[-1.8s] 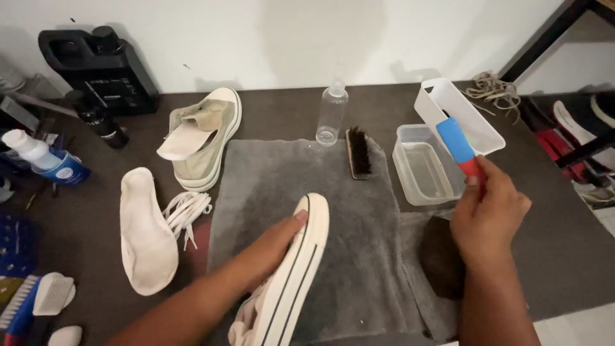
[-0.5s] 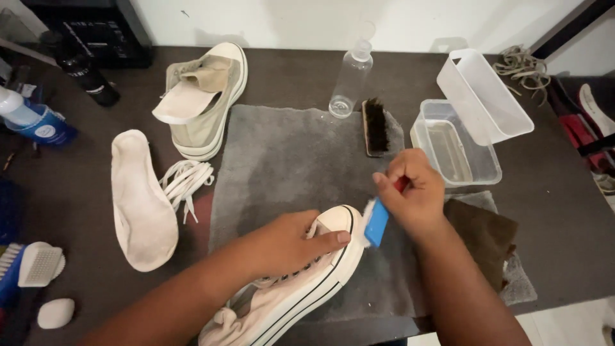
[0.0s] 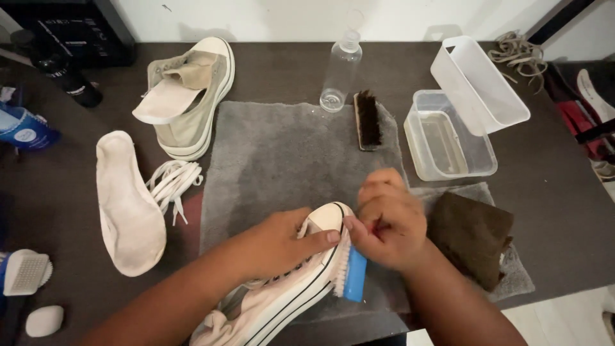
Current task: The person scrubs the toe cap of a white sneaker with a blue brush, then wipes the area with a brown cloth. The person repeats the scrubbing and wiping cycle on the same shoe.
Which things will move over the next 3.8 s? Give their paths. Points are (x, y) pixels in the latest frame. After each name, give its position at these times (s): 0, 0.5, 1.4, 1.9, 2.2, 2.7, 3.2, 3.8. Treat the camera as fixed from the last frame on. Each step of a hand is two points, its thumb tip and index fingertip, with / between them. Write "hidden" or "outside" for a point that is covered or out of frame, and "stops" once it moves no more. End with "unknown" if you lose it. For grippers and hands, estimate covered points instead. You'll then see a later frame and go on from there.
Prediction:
blue scrub brush with red handle: (357, 258) (376, 215) (365, 236) (358, 260) (356, 254) (375, 206) (358, 261) (358, 265)
left hand: (340, 227)/(318, 240) (341, 226)/(317, 240) (335, 230)/(325, 232) (336, 236)/(328, 233) (336, 235)/(325, 236) (337, 233)/(323, 238) (338, 237)/(333, 237) (337, 237)/(328, 237)
right hand: (341, 218)/(367, 234) (373, 178)/(389, 191) (366, 200)/(379, 215) (351, 218)/(369, 229) (352, 212)/(369, 224) (369, 169)/(384, 185) (340, 224)/(362, 232) (350, 224)/(362, 235)

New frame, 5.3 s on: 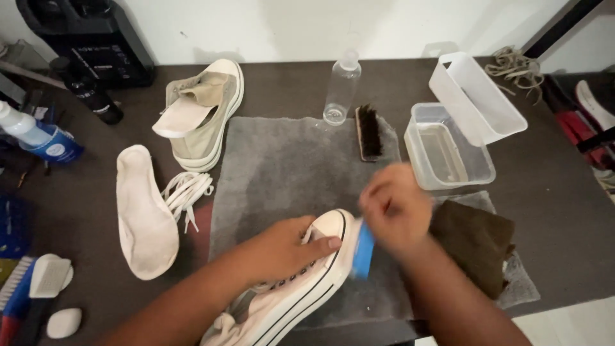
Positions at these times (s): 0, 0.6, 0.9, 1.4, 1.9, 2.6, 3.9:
blue scrub brush with red handle: (368, 235) (372, 222) (374, 215) (362, 262) (366, 230) (360, 271) (357, 276)
left hand: (337, 241)/(333, 240) (337, 242)/(328, 244) (338, 241)/(329, 245) (340, 236)/(322, 244) (342, 249)/(318, 253) (343, 250)/(322, 253) (338, 250)/(328, 246)
right hand: (364, 193)/(376, 212) (369, 182)/(381, 202) (371, 178)/(380, 193) (343, 226)/(358, 238) (359, 191)/(364, 208) (343, 237)/(355, 242) (348, 242)/(355, 244)

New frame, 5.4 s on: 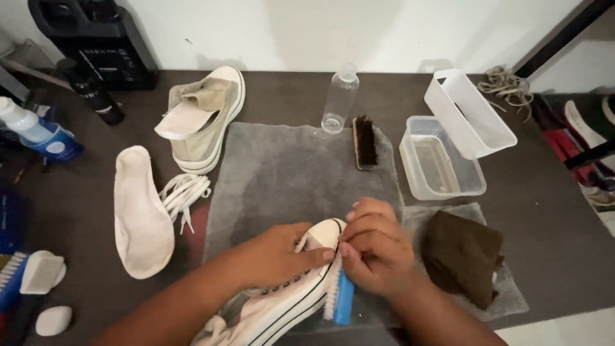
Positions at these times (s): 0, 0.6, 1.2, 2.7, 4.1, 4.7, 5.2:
blue scrub brush with red handle: (346, 279) (343, 276) (347, 267) (366, 229) (350, 277) (340, 286) (362, 225)
right hand: (342, 246)/(351, 251) (337, 241)/(345, 252) (349, 232)/(352, 241) (366, 193)/(376, 211) (337, 244)/(346, 252) (327, 249)/(341, 259) (370, 189)/(375, 207)

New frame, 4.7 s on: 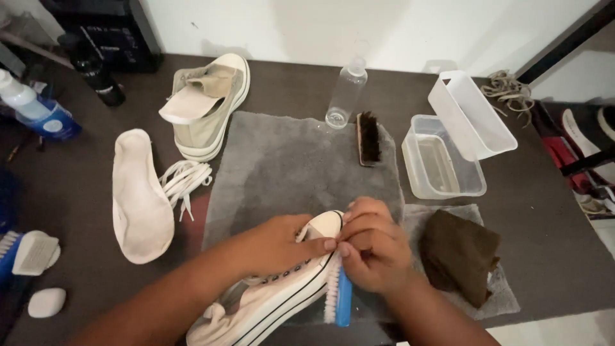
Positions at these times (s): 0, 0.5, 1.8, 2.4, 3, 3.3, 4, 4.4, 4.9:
blue scrub brush with red handle: (344, 280) (367, 220) (356, 241) (365, 227) (372, 217) (367, 218) (356, 240) (336, 279) (368, 220)
right hand: (333, 242)/(346, 253) (377, 185)/(381, 203) (364, 208)/(366, 220) (375, 198)/(379, 208) (382, 187)/(391, 202) (379, 187)/(383, 203) (364, 204)/(369, 216) (332, 243)/(344, 255) (377, 190)/(386, 204)

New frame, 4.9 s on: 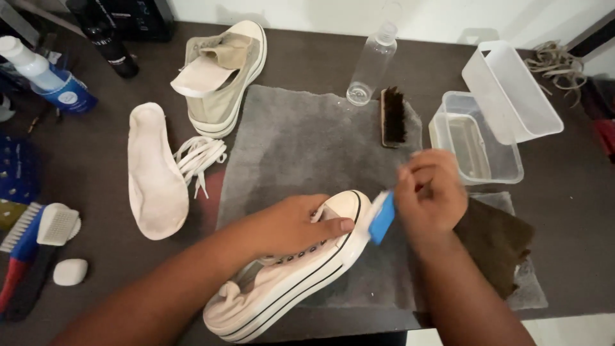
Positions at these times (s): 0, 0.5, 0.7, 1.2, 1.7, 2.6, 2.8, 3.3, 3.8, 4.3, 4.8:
blue scrub brush with red handle: (389, 205) (364, 253) (371, 239) (389, 204) (359, 264) (364, 252) (390, 200) (363, 253) (382, 215) (375, 232) (366, 246)
right hand: (402, 172)/(410, 188) (369, 217)/(377, 227) (378, 198)/(383, 213) (400, 165)/(401, 181) (357, 229)/(365, 237) (371, 206)/(379, 221) (401, 163)/(405, 181) (363, 222)/(373, 230) (400, 176)/(402, 188) (384, 195)/(389, 208) (372, 208)/(378, 223)

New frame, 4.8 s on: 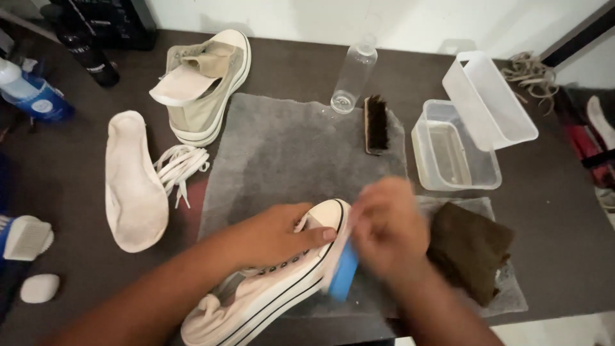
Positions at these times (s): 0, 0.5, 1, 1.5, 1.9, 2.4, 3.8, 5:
blue scrub brush with red handle: (348, 255) (369, 215) (346, 266) (368, 208) (346, 259) (375, 194) (339, 258) (364, 225)
left hand: (336, 228)/(320, 233) (336, 225)/(320, 230) (340, 228)/(322, 231) (338, 232)/(320, 237) (336, 239)/(310, 243) (334, 235)/(310, 240) (334, 226)/(317, 237) (334, 227)/(321, 231)
right hand: (353, 217)/(360, 231) (376, 179)/(384, 198) (339, 234)/(353, 245) (371, 171)/(379, 184) (344, 220)/(351, 230) (379, 162)/(386, 180) (336, 218)/(349, 234) (371, 183)/(377, 200)

